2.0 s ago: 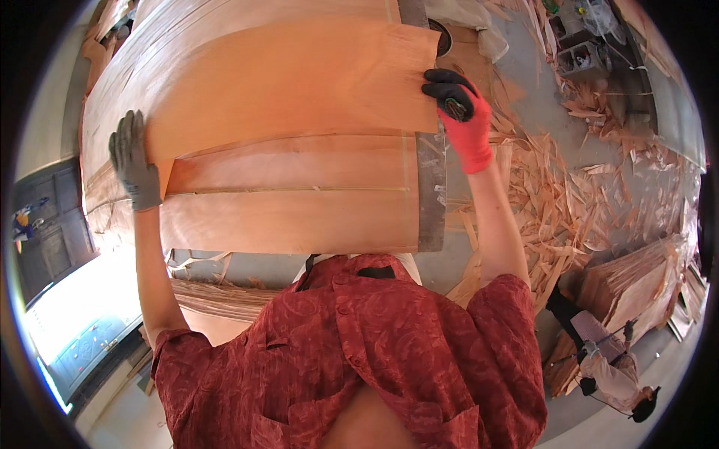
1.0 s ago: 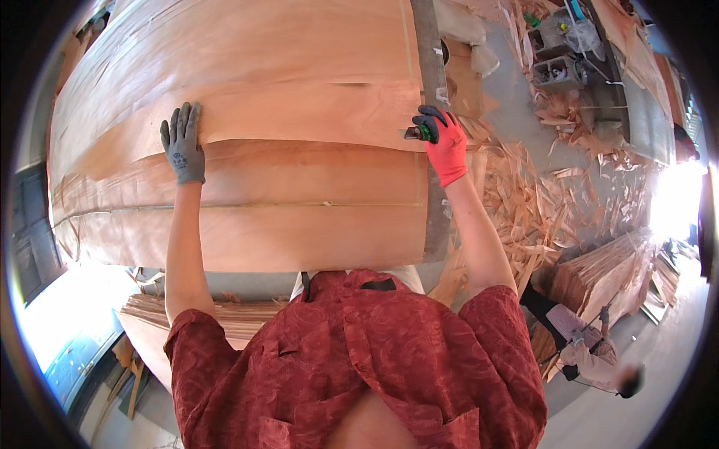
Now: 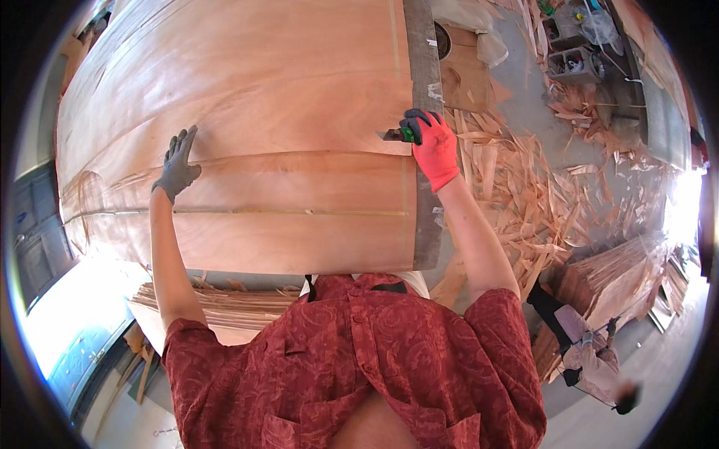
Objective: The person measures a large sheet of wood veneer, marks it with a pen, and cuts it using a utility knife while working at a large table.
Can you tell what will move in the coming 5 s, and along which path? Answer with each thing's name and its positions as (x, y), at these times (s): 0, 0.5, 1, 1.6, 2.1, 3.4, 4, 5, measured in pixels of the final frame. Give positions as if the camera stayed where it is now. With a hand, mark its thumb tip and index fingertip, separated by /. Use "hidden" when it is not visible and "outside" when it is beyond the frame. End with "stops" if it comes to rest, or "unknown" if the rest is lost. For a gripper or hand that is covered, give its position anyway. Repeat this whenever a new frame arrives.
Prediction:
green and yellow utility knife: (407, 135) (407, 133) (433, 126) (450, 105) (423, 93) (417, 74) (434, 71) (353, 98)
left hand: (190, 167)/(193, 128) (353, 120)/(347, 88) (354, 120)/(347, 89) (338, 110)/(332, 87) (337, 110)/(332, 85) (332, 106)/(321, 79) (334, 106)/(328, 82) (332, 106)/(322, 85)
right hand: (413, 133)/(408, 120) (414, 132)/(407, 116) (430, 132)/(431, 109) (438, 119)/(443, 96) (418, 106)/(421, 86) (408, 82)/(416, 68) (428, 83)/(433, 66) (357, 106)/(351, 92)

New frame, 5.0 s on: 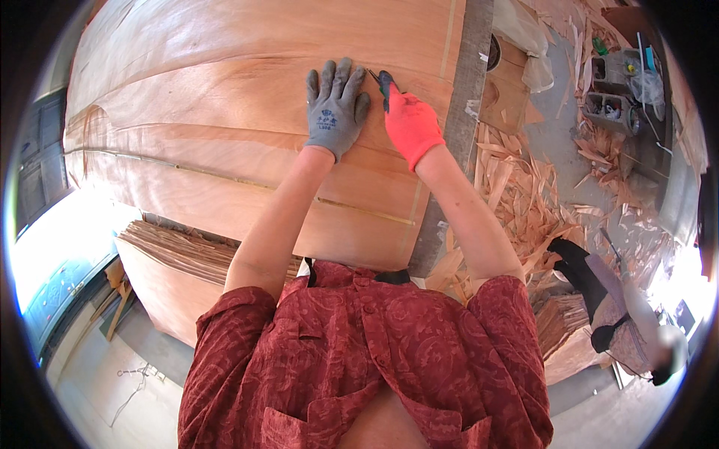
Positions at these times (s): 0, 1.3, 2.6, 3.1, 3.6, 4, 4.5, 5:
green and yellow utility knife: (389, 92) (488, 115) (442, 83) (477, 113) (423, 119) (432, 117) (434, 115) (430, 121)
thin veneer sliver: hidden hidden (396, 70) (422, 82) (411, 76) (405, 93) stops
left hand: (365, 95)/(360, 70) (381, 84)/(357, 72) (385, 80)/(358, 66) (384, 80)/(356, 65) (385, 78)/(357, 61) (333, 92)/(310, 62) (369, 92)/(372, 62) unknown
right hand: (391, 102)/(388, 84) (493, 128)/(484, 100) (459, 92)/(433, 73) (487, 121)/(471, 99) (433, 116)/(427, 100) (447, 122)/(435, 99) (445, 115)/(439, 100) (436, 115)/(437, 106)

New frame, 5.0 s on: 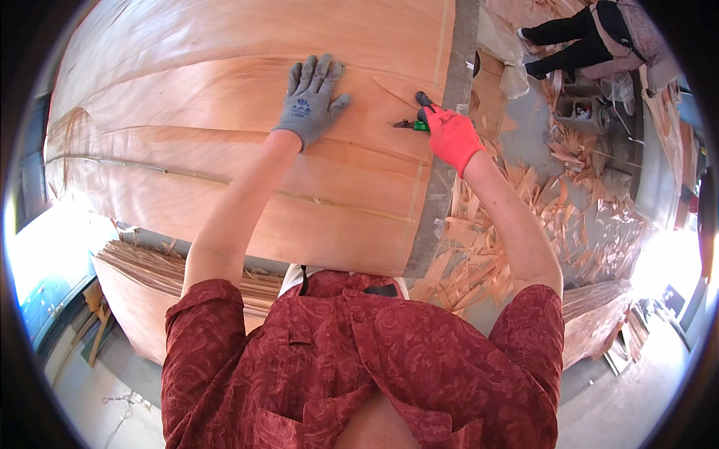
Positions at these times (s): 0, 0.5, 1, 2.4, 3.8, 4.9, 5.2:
long wood veneer sheet: (245, 94) (229, 101) (225, 104) (192, 14) stops
green and yellow utility knife: (420, 126) (421, 126) (422, 126) (440, 104) (410, 77) stops
thin veneer sliver: (398, 97) (398, 97) (398, 95) (412, 104) hidden hidden hidden
strip of white tape: hidden hidden hidden hidden hidden (580, 132) (562, 134)
right hand: (427, 119)/(428, 111) (437, 126)/(426, 110) (435, 123)/(425, 106) (436, 123)/(440, 98) (535, 162)/(533, 148) (596, 178)/(585, 165) (589, 209)/(584, 199)

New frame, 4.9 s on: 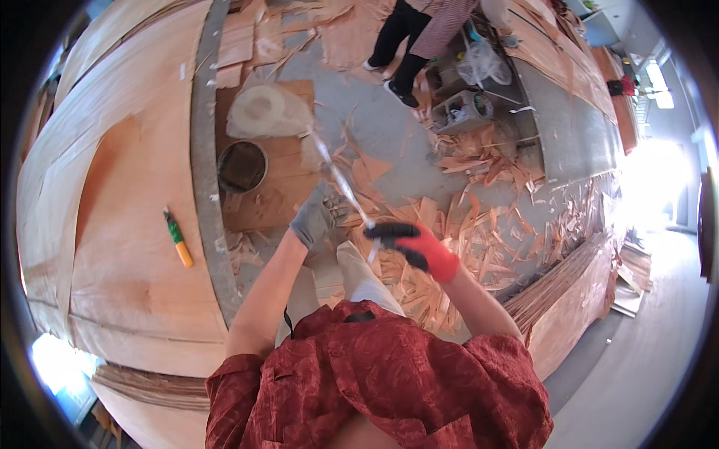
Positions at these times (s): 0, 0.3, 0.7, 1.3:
strip of white tape: (348, 193) (367, 188) (310, 209) (287, 199)
left hand: (322, 189)/(333, 188) (331, 172)/(338, 170) (317, 191)/(313, 188) (273, 185)/(274, 183)
right hand: (392, 235)/(376, 224) (450, 246)/(441, 236) (322, 189)/(306, 177) (308, 179)/(301, 144)

